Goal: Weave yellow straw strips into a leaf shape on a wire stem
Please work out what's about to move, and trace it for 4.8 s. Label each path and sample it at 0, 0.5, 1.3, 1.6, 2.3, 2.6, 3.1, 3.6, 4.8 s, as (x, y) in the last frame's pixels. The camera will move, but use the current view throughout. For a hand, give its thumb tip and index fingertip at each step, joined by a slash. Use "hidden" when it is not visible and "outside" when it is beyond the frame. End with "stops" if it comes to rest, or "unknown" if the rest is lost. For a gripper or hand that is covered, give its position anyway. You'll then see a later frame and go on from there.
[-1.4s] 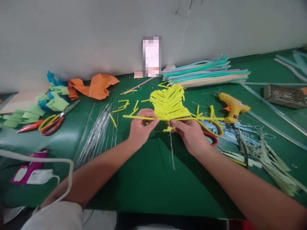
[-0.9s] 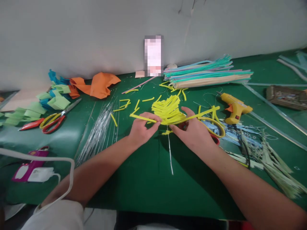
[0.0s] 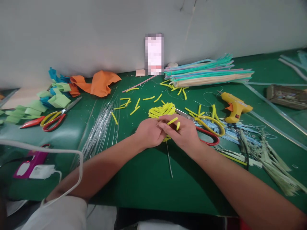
long yellow strip: (168, 123) (163, 123) (159, 125) (158, 126) (157, 124) (156, 124) (161, 126) (161, 126) (162, 128)
left hand: (166, 128)/(163, 129) (170, 121)/(173, 119) (169, 124)/(177, 124) (171, 129)/(177, 127) (172, 128)/(175, 125) (170, 126)/(170, 126) (155, 105)/(151, 104) (152, 102)/(149, 102) (151, 103)/(148, 102)
right hand: (160, 124)/(156, 120) (162, 123)/(156, 122) (161, 126)/(156, 126) (160, 128)/(154, 126) (157, 128)/(154, 125) (157, 128)/(156, 128) (156, 134)/(161, 132) (157, 133)/(162, 132) (160, 135)/(158, 135)

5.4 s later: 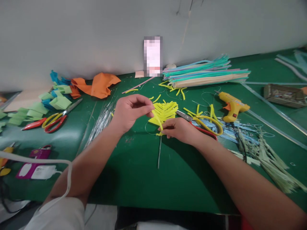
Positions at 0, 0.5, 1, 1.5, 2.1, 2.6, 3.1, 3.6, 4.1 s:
left hand: (151, 106)/(148, 105) (163, 126)/(160, 122) (160, 123)/(161, 121) (157, 121)/(155, 121) (158, 128)/(158, 127) (159, 125)/(159, 125) (158, 123)/(158, 123) stops
right hand: (160, 131)/(158, 133) (161, 131)/(160, 132) (161, 129)/(160, 129) (164, 127)/(160, 127) (166, 125)/(160, 125) (166, 124)/(162, 123) (167, 125)/(161, 123) (164, 122)/(161, 121) (165, 122)/(161, 123)

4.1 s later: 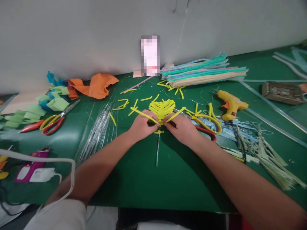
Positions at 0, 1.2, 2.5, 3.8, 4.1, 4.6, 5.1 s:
yellow woven leaf on wire stem: (162, 111) (161, 112) (164, 100) (170, 99) stops
long yellow strip: (161, 123) (161, 124) (164, 120) (167, 117) stops
left hand: (156, 123)/(156, 123) (157, 123)/(153, 125) (158, 123)/(159, 122) (158, 121)/(156, 113) (150, 113)/(155, 120) (150, 111)/(154, 121) (151, 110)/(155, 121)
right hand: (164, 122)/(160, 123) (166, 125)/(165, 127) (162, 118)/(163, 119) (165, 116)/(166, 118) (163, 118)/(165, 119) (164, 115)/(166, 120) (165, 116)/(165, 118)

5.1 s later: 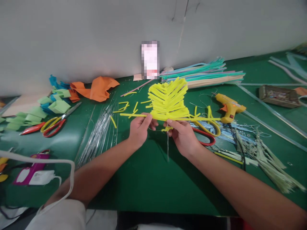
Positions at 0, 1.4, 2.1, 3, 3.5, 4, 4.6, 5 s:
yellow woven leaf on wire stem: (169, 102) (173, 103) (172, 102) (175, 100) stops
left hand: (150, 113)/(154, 124) (148, 117)/(149, 110) (147, 111)/(149, 117) (148, 109)/(149, 118) (148, 111)/(144, 111) (148, 113)/(146, 113) (151, 112)/(149, 113) (151, 113)/(148, 119)
right hand: (164, 119)/(164, 120) (169, 116)/(171, 121) (166, 118)/(166, 123) stops

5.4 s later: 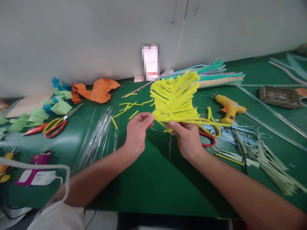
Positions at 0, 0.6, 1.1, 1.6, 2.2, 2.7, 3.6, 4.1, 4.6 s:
yellow woven leaf on wire stem: (174, 102) (165, 102) (164, 101) (164, 102) (163, 103) (162, 102) (163, 103) (164, 103) (164, 114)
long yellow strip: (170, 120) (165, 117) (165, 117) (166, 118) (165, 118) (164, 118) (164, 118) (164, 119) hidden
left hand: (152, 114)/(150, 115) (148, 111)/(150, 116) (148, 112)/(149, 116) (150, 113)/(150, 117) (149, 114)/(150, 117) (149, 114)/(149, 116) (147, 113)/(148, 115) (147, 112)/(150, 111) (168, 128)/(174, 140)
right hand: (166, 121)/(167, 121) (178, 114)/(176, 121) (183, 110)/(183, 114) (188, 107)/(186, 115) (183, 107)/(187, 115) (179, 112)/(181, 108) (179, 111)/(181, 117) (189, 109)/(176, 115) (166, 119)/(169, 131)

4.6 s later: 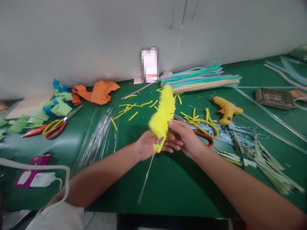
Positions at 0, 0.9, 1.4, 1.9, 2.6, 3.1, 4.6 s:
yellow woven leaf on wire stem: (163, 115) (163, 128) (162, 129) (164, 129) (162, 131) (162, 131) (162, 127)
red and yellow handled scissors: (197, 129) (190, 125) (189, 126) (192, 120) (164, 126) (159, 125) (135, 174)
left hand: (167, 129)/(173, 141) (159, 131)/(157, 133) (159, 135)/(155, 133) (162, 136)/(156, 133) (160, 122)/(158, 121) (158, 129)/(160, 122) (138, 176)/(141, 180)
right hand: (165, 120)/(168, 132) (187, 119)/(191, 120) (193, 132)/(193, 122) (191, 124)/(197, 107) (159, 131)/(161, 113) (159, 133)/(157, 115) (159, 130)/(159, 133)

